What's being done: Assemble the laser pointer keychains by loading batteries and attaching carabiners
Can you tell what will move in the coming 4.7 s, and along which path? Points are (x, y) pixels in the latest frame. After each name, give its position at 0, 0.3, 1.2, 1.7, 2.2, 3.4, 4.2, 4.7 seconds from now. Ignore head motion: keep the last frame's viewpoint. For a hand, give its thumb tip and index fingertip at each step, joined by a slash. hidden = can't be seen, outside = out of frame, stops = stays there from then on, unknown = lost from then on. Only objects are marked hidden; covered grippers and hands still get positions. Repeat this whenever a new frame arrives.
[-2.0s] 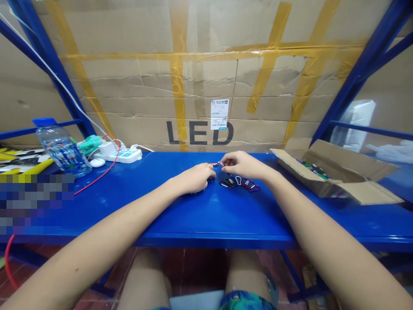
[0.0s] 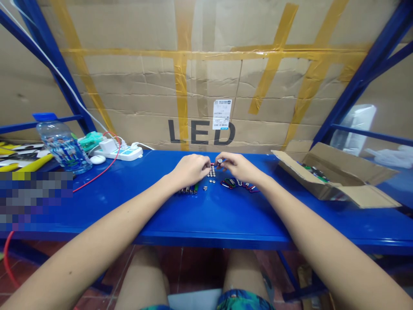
red laser pointer: (220, 161) (219, 162) (220, 163) (221, 162) (220, 164) (221, 163) (217, 164) (205, 158)
left hand: (209, 168)/(208, 170) (216, 164)/(217, 164) (216, 166)/(218, 167) (209, 180)/(210, 182) (209, 173)/(209, 175) (211, 181)/(213, 184) (213, 163)/(216, 163) (205, 152)/(205, 151)
right hand: (221, 164)/(216, 165) (219, 166)/(215, 166) (219, 166)/(215, 166) (223, 166)/(219, 165) (221, 168)/(217, 168) (223, 168)/(218, 167) (216, 168)/(215, 167) (210, 178)/(211, 175)

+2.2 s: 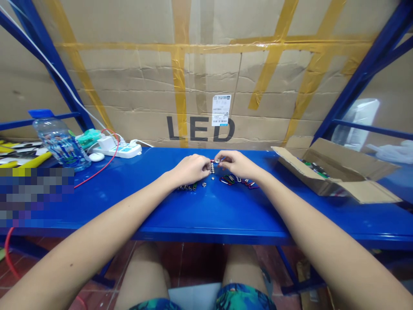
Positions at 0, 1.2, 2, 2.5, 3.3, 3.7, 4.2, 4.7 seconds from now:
red laser pointer: (219, 160) (220, 159) (216, 160) (204, 154) (207, 157) (209, 161) stops
silver end cap: (204, 184) (204, 184) (204, 184) (204, 184) (214, 155) (213, 160) (213, 162) hidden
left hand: (208, 170)/(208, 171) (210, 178)/(212, 180) (212, 160)/(215, 160) (203, 148)/(204, 147) (215, 161)/(212, 158) (210, 158)/(212, 164) (210, 161)/(212, 163) (210, 163)/(211, 163)
right hand: (220, 164)/(216, 164) (222, 165)/(217, 163) (215, 165)/(213, 163) (209, 174)/(210, 172) (214, 154)/(216, 156) (213, 159)/(216, 162) (211, 161)/(217, 165) (214, 161)/(220, 170)

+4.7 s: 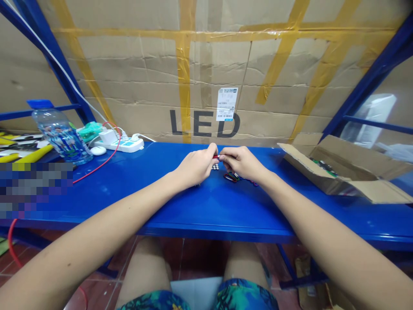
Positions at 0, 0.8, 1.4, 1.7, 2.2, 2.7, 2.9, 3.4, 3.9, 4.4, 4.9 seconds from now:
red laser pointer: (216, 158) (216, 159) (217, 160) (217, 158) (216, 158) (217, 158) (216, 158) (216, 155) (205, 147) (208, 154) (208, 153)
left hand: (215, 158)/(216, 159) (217, 161)/(216, 162) (216, 162)/(215, 164) (217, 158)/(216, 163) (217, 160)/(217, 161) (218, 159)/(215, 163) (218, 159)/(217, 162) (217, 156)/(216, 158) (207, 148)/(211, 147) (215, 157)/(216, 158) (218, 155)/(215, 160)
right hand: (220, 157)/(226, 166) (220, 159)/(226, 167) (220, 160)/(226, 168) (221, 159)/(227, 167) (220, 159)/(226, 166) (221, 159)/(228, 168) (220, 159)/(227, 167) (219, 154)/(225, 163) (229, 180)/(229, 181) (219, 158)/(222, 160) (218, 150)/(224, 153)

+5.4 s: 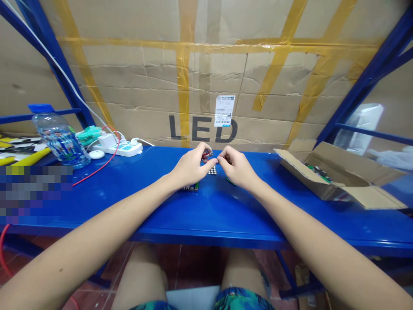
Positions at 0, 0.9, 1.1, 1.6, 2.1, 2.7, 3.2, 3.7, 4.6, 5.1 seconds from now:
red laser pointer: (206, 157) (204, 158) (206, 154) (208, 155) (214, 159) stops
left hand: (214, 159)/(212, 156) (211, 158)/(209, 155) (207, 157)/(206, 153) (206, 155)/(206, 155) (216, 161)/(216, 158) (191, 129)/(212, 140) (192, 129)/(213, 143) (191, 129)/(213, 144) stops
right hand: (218, 158)/(222, 161) (222, 154)/(223, 159) (225, 151)/(228, 153) (225, 153)/(219, 157) (215, 163)/(215, 170) (214, 166)/(220, 174) (213, 166)/(220, 175) (212, 168)/(220, 177) (214, 168)/(215, 175) (220, 163)/(220, 170)

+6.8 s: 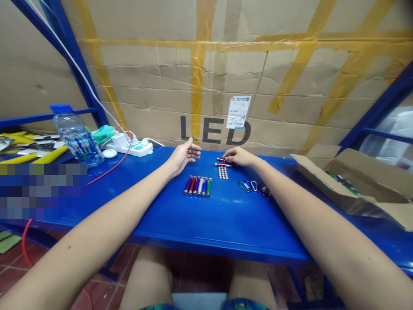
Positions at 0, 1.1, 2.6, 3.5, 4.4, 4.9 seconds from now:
green laser pointer: (209, 187) (209, 187) (209, 188) (250, 168) (246, 167) (243, 168)
left hand: (192, 135)/(200, 150) (194, 138)/(201, 152) (210, 177)/(211, 180) (221, 175)/(227, 180) (212, 173)/(223, 179) (217, 174)/(222, 181)
right hand: (224, 160)/(221, 160) (222, 161)/(221, 163) (216, 188)/(206, 186) (253, 172)/(247, 160) (247, 172)/(244, 171) (245, 174)/(242, 173)

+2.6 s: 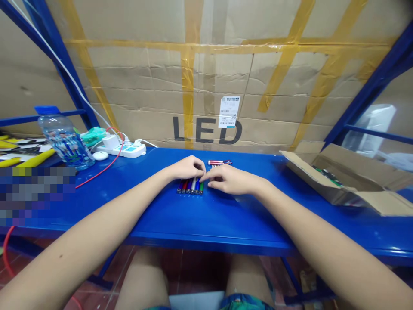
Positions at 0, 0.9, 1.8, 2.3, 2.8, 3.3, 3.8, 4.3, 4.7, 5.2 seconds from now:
green laser pointer: (202, 186) (240, 165) (236, 164) (233, 165) (224, 171) stops
left hand: (203, 175)/(204, 178) (214, 172)/(220, 178) (205, 171)/(216, 177) (210, 172)/(215, 179) (208, 179)/(209, 182) (222, 169)/(225, 170) (219, 170)/(224, 172) (224, 172)/(226, 172) (224, 172)/(224, 174) (212, 176)/(216, 181)
right hand: (209, 185)/(199, 184) (244, 168)/(238, 157) (239, 169)/(236, 168) (236, 171)/(234, 170) (226, 178)/(224, 176) stops

